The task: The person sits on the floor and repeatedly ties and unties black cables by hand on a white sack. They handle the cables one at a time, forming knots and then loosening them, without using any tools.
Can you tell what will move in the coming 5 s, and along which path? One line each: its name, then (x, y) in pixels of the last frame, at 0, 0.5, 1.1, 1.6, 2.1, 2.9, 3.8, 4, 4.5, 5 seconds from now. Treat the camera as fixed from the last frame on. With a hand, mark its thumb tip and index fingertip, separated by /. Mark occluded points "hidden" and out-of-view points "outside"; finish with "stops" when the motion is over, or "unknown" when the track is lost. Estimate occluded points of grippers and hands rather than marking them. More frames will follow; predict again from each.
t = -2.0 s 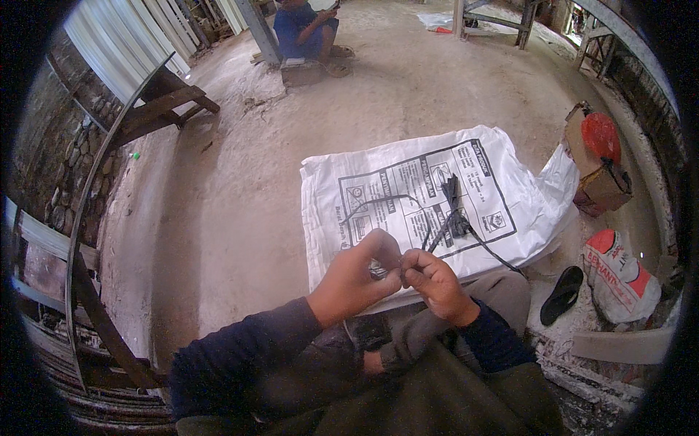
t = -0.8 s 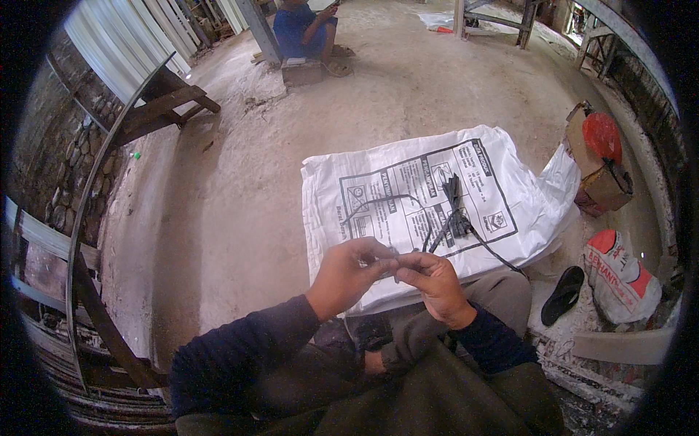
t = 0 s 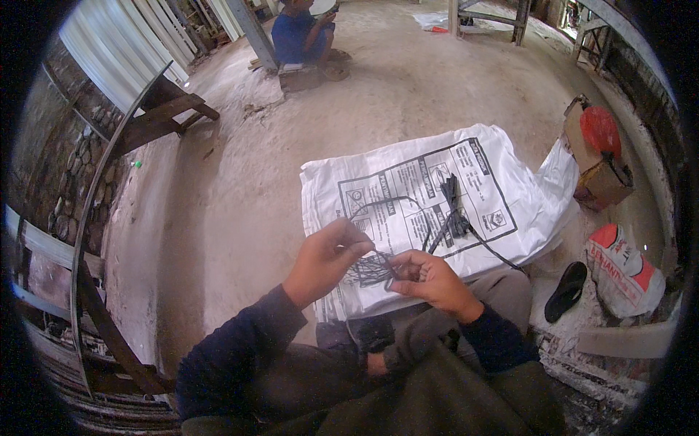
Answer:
black plastic cord strip: (384, 263) (404, 261) (411, 236) (405, 253) (414, 261) (393, 236) (395, 241) (405, 259) (395, 238) (380, 258)
left hand: (368, 251)/(363, 242) (384, 276)/(387, 256) (368, 256)/(371, 245) (357, 243)/(355, 235) (397, 297)/(405, 263) (350, 242)/(351, 234) (357, 249)/(359, 228) (385, 283)/(397, 252) (357, 253)/(360, 244) (348, 243)/(346, 238)
right hand: (395, 283)/(393, 271) (421, 250)/(418, 249) (448, 223)/(431, 224) (454, 249)/(443, 240) (425, 249)/(430, 235) (430, 241)/(432, 237) (418, 281)/(433, 271) (415, 255)/(426, 251) (423, 243)/(426, 244) (419, 309)/(421, 297)

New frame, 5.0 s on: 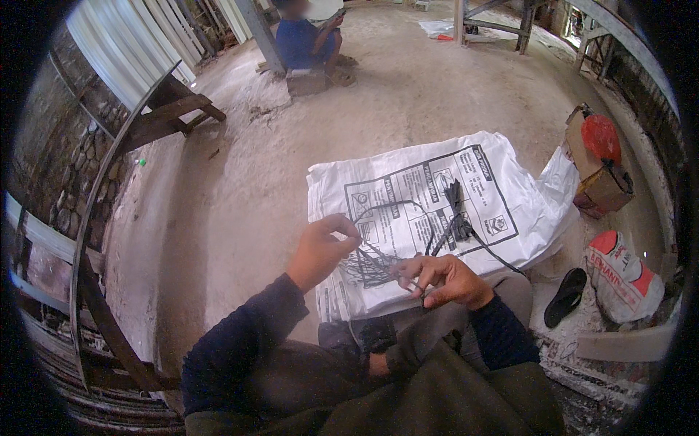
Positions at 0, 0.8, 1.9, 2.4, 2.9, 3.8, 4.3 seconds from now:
black plastic cord strip: (386, 257) (402, 238) (402, 259) (415, 248) (383, 250) (427, 262) (374, 254)
left hand: (354, 243)/(352, 238) (375, 258)/(373, 248) (377, 263)/(374, 222) (392, 276)/(397, 252) (351, 233)/(349, 229) (413, 310)/(421, 293) (353, 233)/(350, 228)
right hand: (423, 305)/(425, 295) (429, 242)/(431, 237) (417, 266)/(423, 260) (432, 238)/(430, 229) (426, 276)/(419, 275) (427, 238)/(425, 225) (419, 284)/(401, 286)

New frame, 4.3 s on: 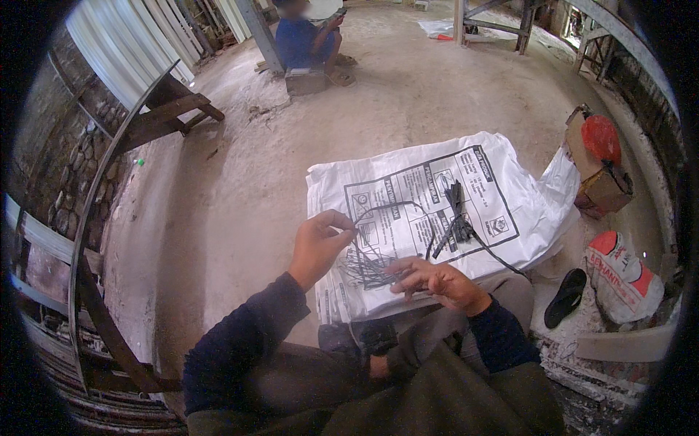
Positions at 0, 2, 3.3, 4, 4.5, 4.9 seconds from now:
black plastic cord strip: (376, 256) (391, 265) (375, 262) (421, 274) (427, 264) (396, 238)
left hand: (354, 235)/(351, 230) (365, 248)/(359, 236) (352, 239)/(346, 238) (406, 307)/(407, 304) (418, 308)/(417, 301) (367, 251)/(366, 249)
right hand: (422, 287)/(403, 289) (417, 308)/(416, 301) (415, 289)/(398, 299) (416, 252)/(425, 251) (424, 232)/(430, 213) (423, 247)/(426, 241)

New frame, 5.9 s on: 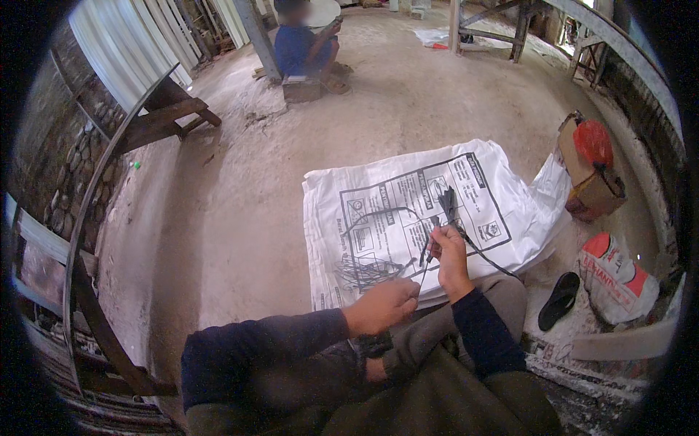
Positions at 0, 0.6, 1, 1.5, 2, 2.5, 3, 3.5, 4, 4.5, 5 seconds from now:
black plastic cord strip: (424, 272) (418, 259) (386, 267) hidden hidden hidden hidden hidden hidden hidden hidden
black plastic cord strip: (394, 209) (394, 209) (394, 209) (396, 209) (391, 244) (419, 223) (460, 228) (391, 269) (392, 263) stops
left hand: (414, 302)/(407, 299) (400, 285)/(398, 284) (355, 278)/(351, 280) (332, 274)/(329, 269) (363, 245)/(365, 218) (369, 237)/(370, 237) (372, 286)/(369, 284) (386, 262)/(382, 262) (385, 262)/(386, 259) (388, 264)/(392, 259) (389, 266)/(391, 263)
right hand: (435, 228)/(435, 236) (435, 226)/(435, 232) (416, 250)/(423, 241) (421, 267)/(424, 264) (409, 263)/(408, 253) (475, 222)/(478, 214) (465, 220)/(469, 208) (395, 271)/(392, 265) (394, 270)/(395, 266) stops

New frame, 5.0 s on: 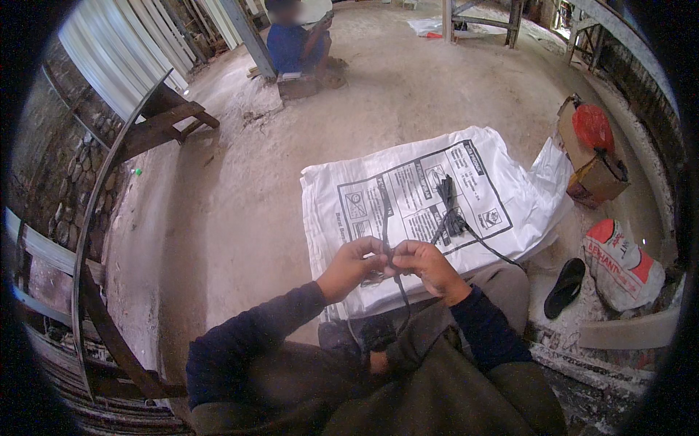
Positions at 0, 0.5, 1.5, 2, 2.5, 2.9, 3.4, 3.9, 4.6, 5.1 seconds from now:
left hand: (385, 258)/(387, 255) (389, 257)/(390, 252) (377, 242)/(383, 240) (373, 243)/(383, 242) (375, 253)/(378, 248) (377, 254)/(382, 245) (388, 263)/(391, 249) (386, 255)/(387, 247) (384, 254)/(385, 240) (382, 251)/(383, 237)

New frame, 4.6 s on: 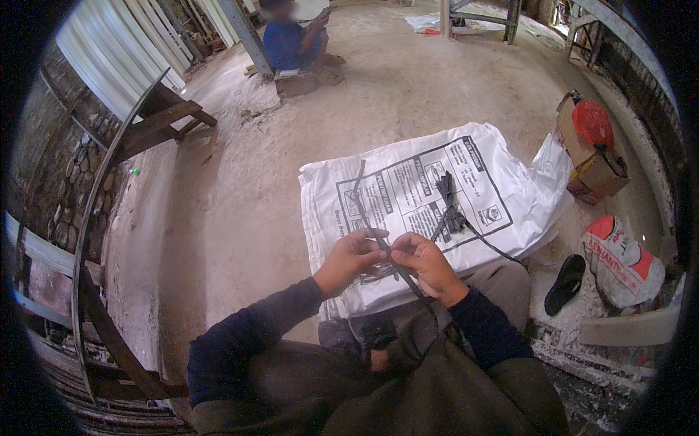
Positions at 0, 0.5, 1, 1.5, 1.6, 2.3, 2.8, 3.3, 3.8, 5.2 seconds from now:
left hand: (385, 252)/(385, 237) (383, 249)/(383, 235) (380, 247)/(384, 234) (380, 247)/(383, 233) (379, 246)/(383, 233) (375, 243)/(384, 236) (376, 243)/(380, 245) (375, 243)/(379, 248) (383, 253)/(382, 255) (389, 252)/(387, 255)

